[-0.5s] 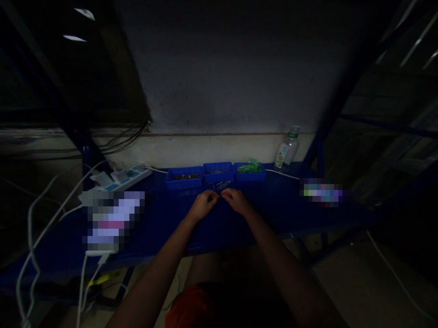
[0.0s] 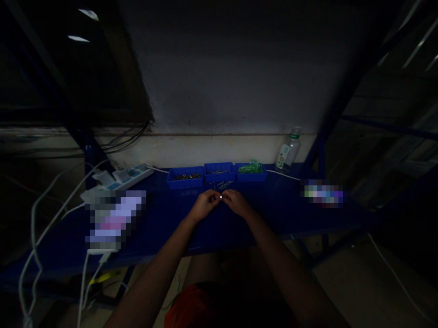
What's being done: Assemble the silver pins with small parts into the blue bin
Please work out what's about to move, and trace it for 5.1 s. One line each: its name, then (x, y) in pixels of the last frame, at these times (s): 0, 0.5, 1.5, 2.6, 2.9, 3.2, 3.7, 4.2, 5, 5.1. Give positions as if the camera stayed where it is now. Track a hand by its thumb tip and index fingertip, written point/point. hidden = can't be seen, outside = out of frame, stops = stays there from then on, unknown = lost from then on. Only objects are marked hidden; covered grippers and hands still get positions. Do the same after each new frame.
silver pin: (221, 197) (221, 198) (221, 198) (211, 168) hidden hidden hidden hidden hidden hidden
silver pin: hidden hidden hidden hidden hidden (214, 188) (216, 194) (220, 196) stops
left hand: (221, 199)/(222, 198) (223, 200)/(224, 199) (223, 200)/(222, 197) (213, 168)/(211, 167) (217, 182)/(214, 182) (216, 191)/(215, 194) (216, 198)/(217, 199) (219, 199)/(222, 199) stops
right hand: (222, 198)/(221, 199) (222, 200)/(221, 200) (223, 199)/(220, 198) (226, 193)/(224, 188) (225, 194)/(223, 191) (226, 194)/(223, 192) (225, 196)/(222, 191) (223, 197)/(221, 197) stops

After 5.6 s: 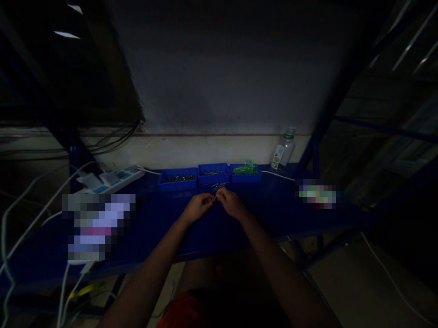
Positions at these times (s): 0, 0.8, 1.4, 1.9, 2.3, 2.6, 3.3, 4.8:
silver pin: (215, 198) (213, 194) (209, 174) hidden hidden hidden hidden hidden
left hand: (214, 202)/(216, 202) (212, 196)/(213, 195) (210, 175)/(207, 176) (204, 187)/(206, 187) (204, 189)/(205, 189) (209, 197)/(210, 199) (214, 197)/(213, 190) (212, 200)/(213, 199)

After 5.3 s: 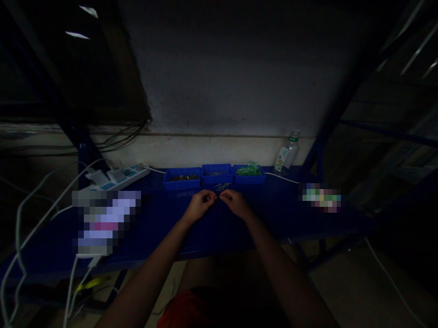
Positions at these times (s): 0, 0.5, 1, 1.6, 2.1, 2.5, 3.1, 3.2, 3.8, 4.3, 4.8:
silver pin: (218, 197) (210, 182) hidden hidden hidden hidden hidden hidden hidden hidden hidden
silver pin: hidden hidden hidden (212, 187) (213, 193) (216, 199) stops
left hand: (216, 199)/(217, 198) (210, 184)/(209, 184) (217, 186)/(215, 186) (213, 189)/(214, 191) (214, 196)/(215, 194) (219, 201)/(218, 201) (219, 203)/(220, 199) (221, 204)/(222, 200) (215, 198)/(216, 198) stops

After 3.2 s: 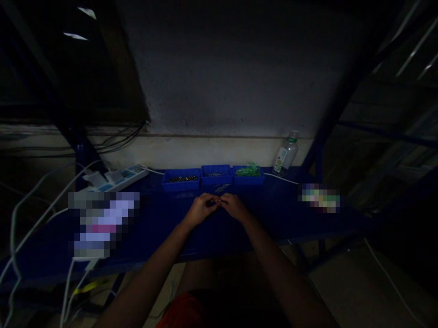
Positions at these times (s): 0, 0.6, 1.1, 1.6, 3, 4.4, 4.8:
left hand: (220, 205)/(220, 201) (214, 199)/(215, 199) (214, 198)/(215, 199) (215, 200)/(216, 199) (216, 184)/(214, 187) (216, 199)/(217, 200) (216, 202)/(217, 204)
right hand: (219, 203)/(217, 206) (218, 199)/(217, 199) (220, 197)/(218, 197) (219, 201)/(218, 202) (225, 196)/(222, 194) (219, 201)/(217, 200) (219, 199)/(217, 199)

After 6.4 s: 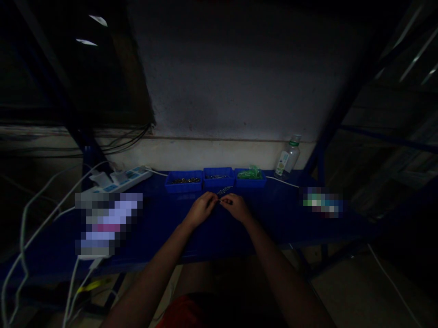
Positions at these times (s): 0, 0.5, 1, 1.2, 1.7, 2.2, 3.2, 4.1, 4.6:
silver pin: (219, 200) (212, 179) hidden hidden hidden hidden hidden hidden hidden
silver pin: hidden hidden hidden hidden (213, 189) (218, 201) (208, 200) (220, 201) (219, 201)
left hand: (217, 200)/(218, 201) (213, 179)/(212, 180) (221, 189)/(218, 189) (219, 193)/(216, 194) (214, 190)/(213, 191) (218, 202)/(218, 202) (209, 202)/(210, 202) (220, 202)/(221, 200) (218, 203)/(220, 203)
right hand: (221, 203)/(220, 202) (223, 201)/(222, 193) (224, 202)/(222, 196) (224, 201)/(222, 197) (224, 201)/(222, 197) (222, 203)/(220, 201) (223, 201)/(221, 201) (222, 203)/(218, 204) (223, 198)/(221, 198)

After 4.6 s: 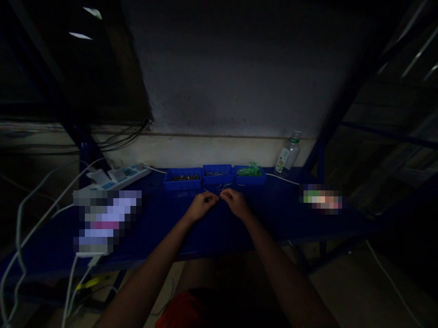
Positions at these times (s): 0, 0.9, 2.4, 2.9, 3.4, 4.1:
silver pin: (219, 198) (211, 169) hidden hidden hidden hidden
left hand: (218, 200)/(220, 200) (213, 171)/(210, 168) (217, 202)/(219, 199) (220, 200)/(221, 200) (217, 201)/(219, 201) (218, 198)/(219, 199)
right hand: (223, 195)/(221, 195) (243, 190)/(244, 186) (227, 197)/(226, 198) (222, 197)/(221, 197) stops

